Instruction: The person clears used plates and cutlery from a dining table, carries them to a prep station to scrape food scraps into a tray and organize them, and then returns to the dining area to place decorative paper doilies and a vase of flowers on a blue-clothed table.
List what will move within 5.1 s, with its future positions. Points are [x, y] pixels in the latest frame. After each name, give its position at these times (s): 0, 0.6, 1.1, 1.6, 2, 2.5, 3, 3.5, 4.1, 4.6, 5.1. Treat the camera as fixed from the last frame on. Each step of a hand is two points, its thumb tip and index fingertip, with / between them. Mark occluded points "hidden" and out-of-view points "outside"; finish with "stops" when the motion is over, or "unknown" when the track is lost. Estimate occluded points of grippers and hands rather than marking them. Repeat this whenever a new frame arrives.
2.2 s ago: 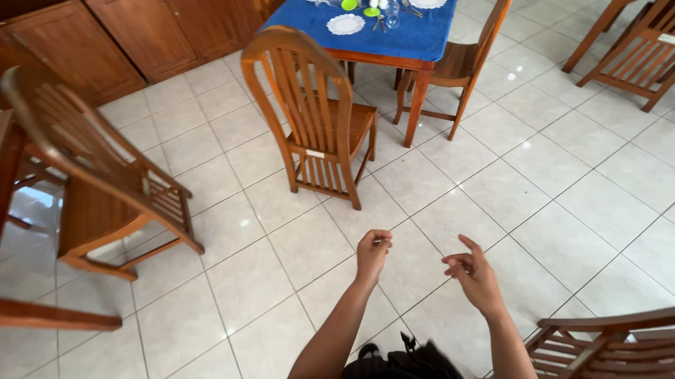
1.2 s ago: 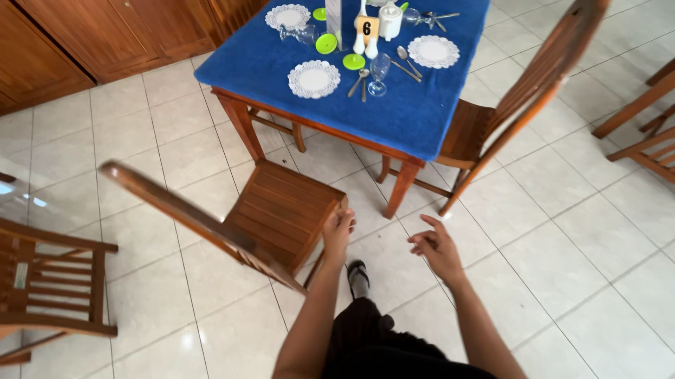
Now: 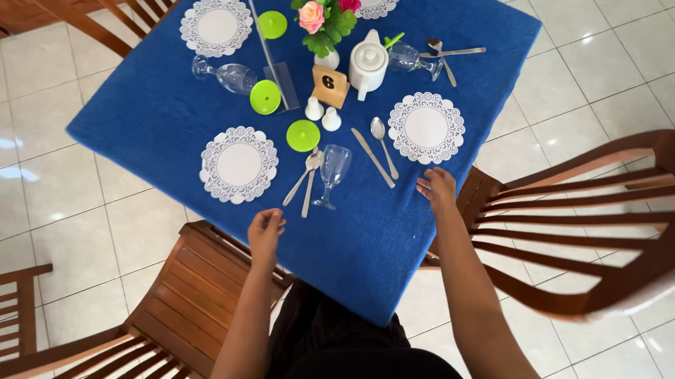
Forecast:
white paper doily (single, then stack): [238, 164] [238, 164] [238, 164] [253, 155] [253, 155] [251, 153] [251, 149] [246, 158] [247, 155] [226, 147] [253, 132]
white paper doily: [426, 127] [440, 144] [464, 148] [353, 161] [281, 159] hidden hidden hidden hidden hidden hidden
white paper doily: [216, 26] [216, 26] [216, 26] [216, 26] [216, 26] [216, 26] [266, 12] [272, 81] [271, 156] hidden hidden
left hand: [278, 213]/[280, 212] [263, 168]/[259, 162] [250, 140]/[241, 122] [270, 127]/[271, 107] [270, 122]/[281, 110] [271, 131]/[274, 111] [272, 133]/[279, 122] [253, 113]/[275, 128] [258, 131]/[264, 123] [239, 134]/[241, 112] [253, 125]/[256, 112]
right hand: [429, 171]/[433, 168] [451, 174]/[451, 180] [476, 180]/[482, 176] [379, 196]/[388, 197] [314, 168]/[320, 171] [266, 40]/[274, 33] [297, 10]/[305, 9] [318, 102]/[328, 87] [310, 164]/[325, 156] [297, 158]/[307, 147] [355, 122]/[365, 111]

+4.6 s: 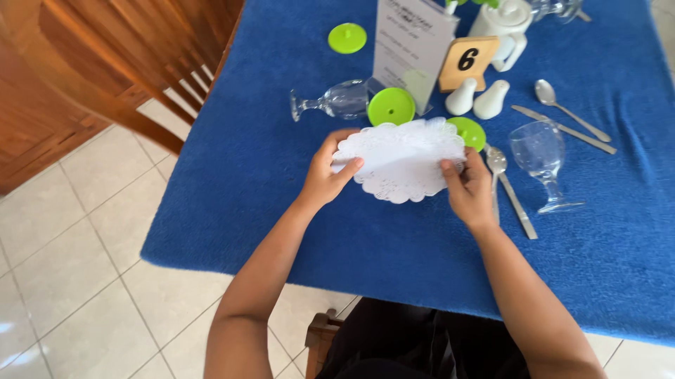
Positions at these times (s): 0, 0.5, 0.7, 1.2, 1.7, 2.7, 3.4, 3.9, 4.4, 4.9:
white paper doily (single, then stack): [401, 160] [425, 128] [409, 135] [364, 131] [331, 154] [400, 157] [461, 201] [431, 207] [420, 226] [417, 221]
white paper doily: outside outside outside outside outside outside [466, 195] hidden hidden hidden
left hand: [364, 160]/[357, 134] [367, 149]/[362, 136] [356, 162]/[349, 148] [320, 166]/[308, 156] [295, 185]/[282, 171] [352, 192]/[341, 183] [402, 228]/[394, 210] [376, 238]/[367, 227] [374, 248]/[363, 238] [378, 246]/[370, 233]
right hand: [443, 162]/[447, 146] [518, 85]/[522, 69] [535, 57]/[533, 52] [466, 3]/[462, 6] [441, 26]/[454, 32] outside [492, 188]/[490, 189] [455, 205]/[462, 187] [445, 222]/[446, 212] [448, 165]/[446, 159]

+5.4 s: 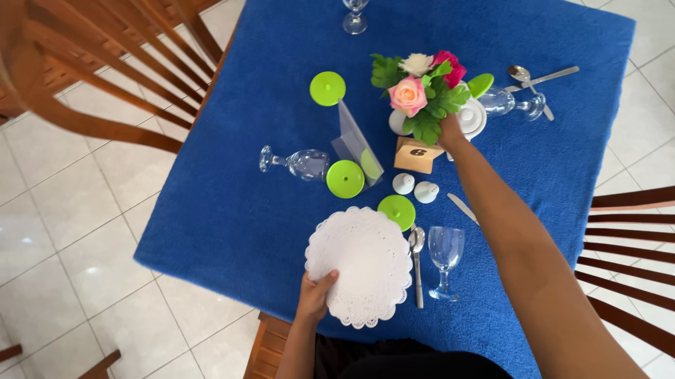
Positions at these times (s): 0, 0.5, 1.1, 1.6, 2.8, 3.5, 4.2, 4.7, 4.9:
white paper doily (single, then stack): [359, 265] [364, 262] [427, 300] outside outside outside outside outside outside
white vase of flowers: [416, 99] [445, 72] [587, 344] outside outside outside outside outside outside
left hand: [337, 272]/[336, 257] [342, 266]/[342, 255] [403, 287]/[410, 269] outside/[514, 364] outside outside outside outside outside
right hand: [427, 116]/[424, 108] [424, 87]/[423, 85] [542, 305]/[562, 297] outside outside outside outside outside outside

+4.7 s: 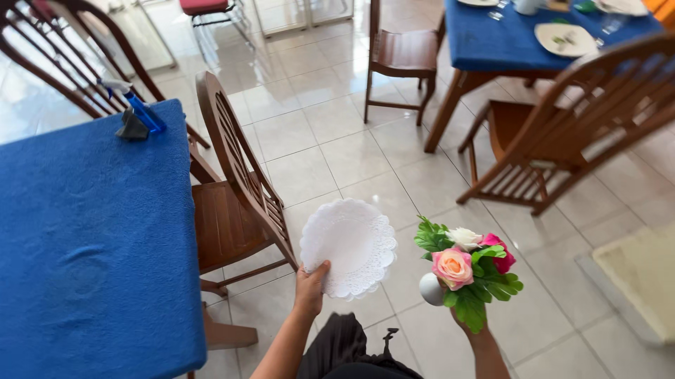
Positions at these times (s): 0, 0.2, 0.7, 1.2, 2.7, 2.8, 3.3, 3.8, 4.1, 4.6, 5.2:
white paper doily (single, then stack): [348, 248] [311, 259] [280, 180] [267, 127] [256, 31] [252, 29] [234, 8] [217, 4] stops
white vase of flowers: [460, 273] [382, 242] [291, 62] outside outside outside outside outside outside outside outside
left hand: [326, 264]/[325, 255] [295, 278]/[291, 267] [268, 198]/[263, 193] [263, 140]/[256, 142] [253, 38]/[247, 39] [249, 36]/[243, 39] [226, 14]/[224, 16] [213, 9]/[209, 11] [209, 8]/[205, 11] stops
right hand: [440, 273]/[440, 267] [398, 255]/[397, 250] [355, 170]/[355, 167] [323, 98]/[322, 97] outside outside outside outside outside [224, 6]/[225, 4] outside

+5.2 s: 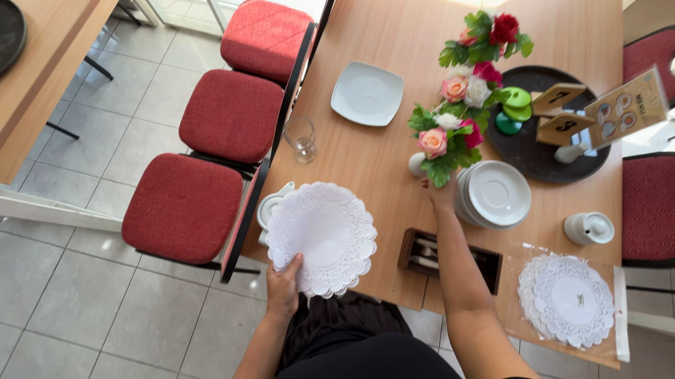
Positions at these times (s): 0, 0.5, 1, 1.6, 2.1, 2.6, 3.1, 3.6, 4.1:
white paper doily (single, then stack): [321, 238] [295, 262] [257, 295] [243, 312] [176, 324] [144, 318] outside [71, 352] [133, 310]
left hand: [300, 255]/[297, 244] [274, 286]/[271, 276] [235, 323]/[229, 310] [220, 347]/[208, 333] [167, 370]/[158, 356] [145, 358]/[133, 358] outside outside [105, 342]/[107, 324]
right hand: [429, 169]/[436, 167] [360, 209]/[338, 214] [282, 271]/[277, 263] [277, 293]/[277, 290] [207, 300]/[205, 295] [158, 262]/[164, 268] [98, 266]/[106, 263] [171, 227]/[174, 225] [187, 241]/[194, 240]

